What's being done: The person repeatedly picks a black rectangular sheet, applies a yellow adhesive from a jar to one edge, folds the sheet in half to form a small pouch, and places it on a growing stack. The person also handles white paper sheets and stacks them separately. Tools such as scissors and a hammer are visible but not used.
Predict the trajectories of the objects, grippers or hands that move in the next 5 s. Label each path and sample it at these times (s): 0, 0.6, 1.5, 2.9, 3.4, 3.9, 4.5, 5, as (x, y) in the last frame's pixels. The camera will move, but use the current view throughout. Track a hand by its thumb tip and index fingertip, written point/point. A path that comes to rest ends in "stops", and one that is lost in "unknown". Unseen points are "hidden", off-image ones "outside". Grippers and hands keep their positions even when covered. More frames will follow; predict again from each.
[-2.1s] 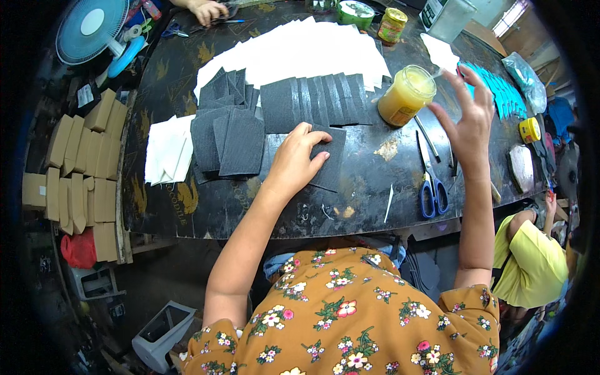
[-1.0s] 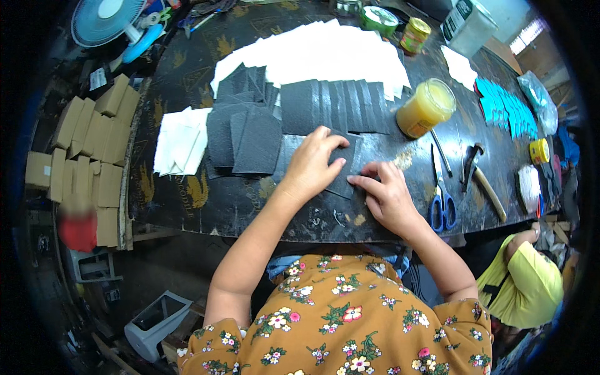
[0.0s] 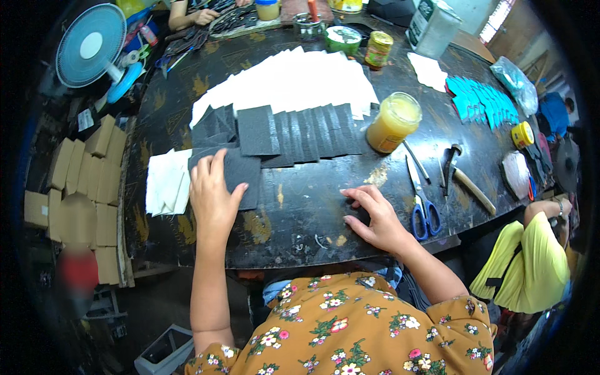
black rectangular sheet: (238, 179) (291, 197) (338, 181) (324, 193) (343, 124) (341, 129) stops
black rectangular sheet: hidden (231, 189) (231, 189) (231, 189) (231, 189) (231, 189) (244, 205) (245, 215)
left hand: (241, 186)/(224, 153) (284, 203)/(282, 179) (335, 191)/(293, 152) (319, 187)/(324, 170) (345, 115)/(350, 97) (227, 181)/(198, 155) (239, 202)/(222, 182) (269, 210)/(265, 193)
right hand: (350, 218)/(345, 194) (393, 135)/(403, 111) (356, 192)/(378, 134) (371, 216)/(357, 205) (372, 216)/(367, 191) (376, 216)/(377, 184) (410, 118)/(427, 104) (370, 206)/(362, 176)

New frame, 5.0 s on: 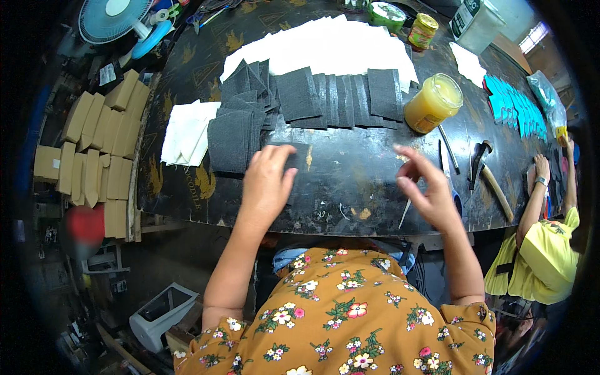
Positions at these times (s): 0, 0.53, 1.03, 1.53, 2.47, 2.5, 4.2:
black rectangular sheet: (267, 173) (312, 187) (353, 165) (350, 164) (382, 93) stops
black rectangular sheet: (231, 142) (231, 142) (231, 142) (231, 142) (231, 142) (231, 142) (357, 162)
left hand: (293, 172)/(292, 153) (315, 182)/(310, 150) (348, 163)/(351, 148) (348, 162)/(350, 147) (238, 133)/(211, 109) (227, 142)/(199, 120) (353, 160)/(357, 143)
right hand: (399, 182)/(396, 150) (388, 170)/(385, 145) (385, 155)/(373, 141) (382, 209)/(367, 197) (415, 173)/(418, 150) (424, 164)/(431, 141) (382, 201)/(372, 186)

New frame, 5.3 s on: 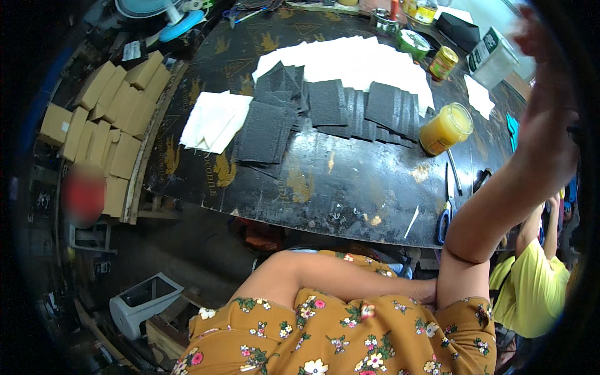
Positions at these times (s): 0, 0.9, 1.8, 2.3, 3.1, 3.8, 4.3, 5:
black rectangular sheet: (261, 132) (262, 130) (364, 177) (365, 175) (378, 105) stops
black rectangular sheet: hidden hidden (260, 134) (260, 134) (260, 134) (336, 151) (371, 173) (360, 90)
left hand: (468, 289)/(470, 305) (273, 145)/(255, 136) (362, 171)/(366, 156) (361, 170)/(364, 156) (350, 106)/(348, 83) (329, 144)/(330, 123) (368, 172)/(374, 154) (357, 86)/(358, 70)

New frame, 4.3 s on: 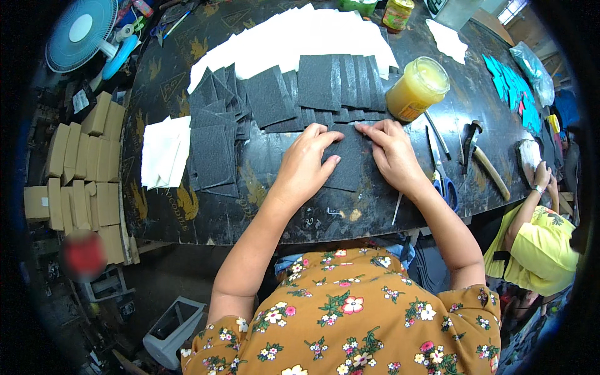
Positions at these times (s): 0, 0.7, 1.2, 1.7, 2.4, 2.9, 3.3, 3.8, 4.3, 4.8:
black rectangular sheet: (341, 157) (301, 70) (297, 76) stops
black rectangular sheet: (212, 155) (212, 155) (212, 155) (212, 155) (212, 155) (217, 156) (322, 154) (337, 162) (332, 162) (306, 116)
left hand: (336, 159)/(338, 138) (296, 68)/(293, 49) outside outside outside (217, 157)/(193, 144) (320, 166)/(306, 143) (334, 158)/(337, 134) (336, 157)/(336, 133) (303, 107)/(298, 81)
right hand: (374, 147)/(359, 130) (381, 182)/(371, 160) (382, 182)/(375, 154) (379, 182)/(373, 153) (429, 82)/(443, 72) (417, 141)/(425, 107) (347, 161)/(367, 99) (379, 152)/(364, 141) (365, 202)/(351, 192) (380, 183)/(369, 171)

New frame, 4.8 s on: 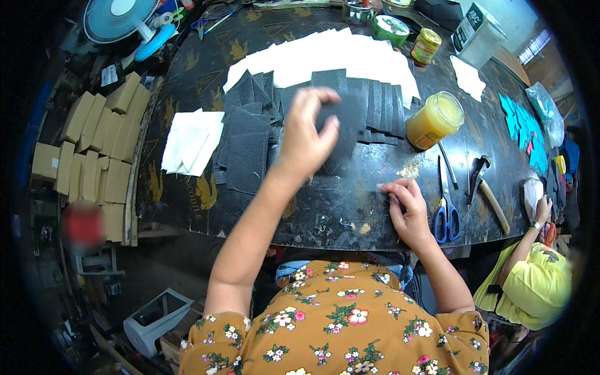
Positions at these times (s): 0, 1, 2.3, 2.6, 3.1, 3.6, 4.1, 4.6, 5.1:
black rectangular sheet: (337, 129) (322, 93) stops
black rectangular sheet: (247, 162) (253, 165) (344, 178) (345, 167) (300, 93) stops
black rectangular sheet: hidden hidden hidden hidden hidden hidden hidden (264, 163) (345, 175)
black rectangular sheet: hidden hidden (244, 143) (244, 143) (244, 143) (244, 143) (247, 146) (262, 160) (344, 173)
left hand: (332, 123)/(332, 98) (240, 160)/(229, 154) (345, 172)/(346, 157) (337, 155)/(342, 143) (293, 80)/(302, 61) (244, 147)/(228, 138) (245, 146)/(264, 121) (256, 141)/(251, 136) (316, 170)/(311, 154)
right hand: (390, 204)/(382, 190) (440, 134)/(456, 105) (377, 199)/(361, 185) (383, 220)/(370, 209) (384, 206)/(382, 183) (432, 163)/(440, 137) (439, 126)/(453, 109) (409, 196)/(433, 135) (384, 175)/(401, 126)

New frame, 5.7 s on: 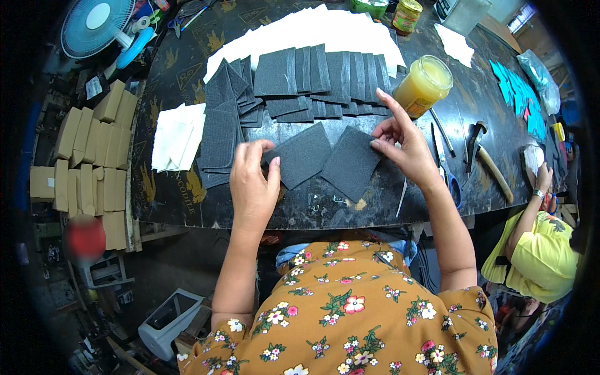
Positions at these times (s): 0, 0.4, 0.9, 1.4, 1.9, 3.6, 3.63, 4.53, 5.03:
black rectangular sheet: (352, 163) (354, 159) (351, 159) (357, 159) (374, 72) stops
black rectangular sheet: (300, 156) (287, 156) (287, 156) (287, 156) (287, 156) (348, 155) (349, 156) (352, 117) (355, 66)
left hand: (275, 160)/(271, 149) (347, 157)/(352, 139) (348, 158)/(350, 136) (349, 156)/(350, 134) (368, 66)/(363, 49) (344, 157)/(345, 141) (344, 156)/(345, 140) (346, 113)/(350, 94) (297, 104)/(282, 73)
right hand: (373, 146)/(377, 94) (394, 148)/(381, 137) (381, 197)/(364, 185) (392, 193)/(381, 183) (393, 186)/(390, 161) (395, 154)/(383, 139) (393, 153)/(380, 138) (386, 186)/(371, 171) (388, 179)/(379, 158)

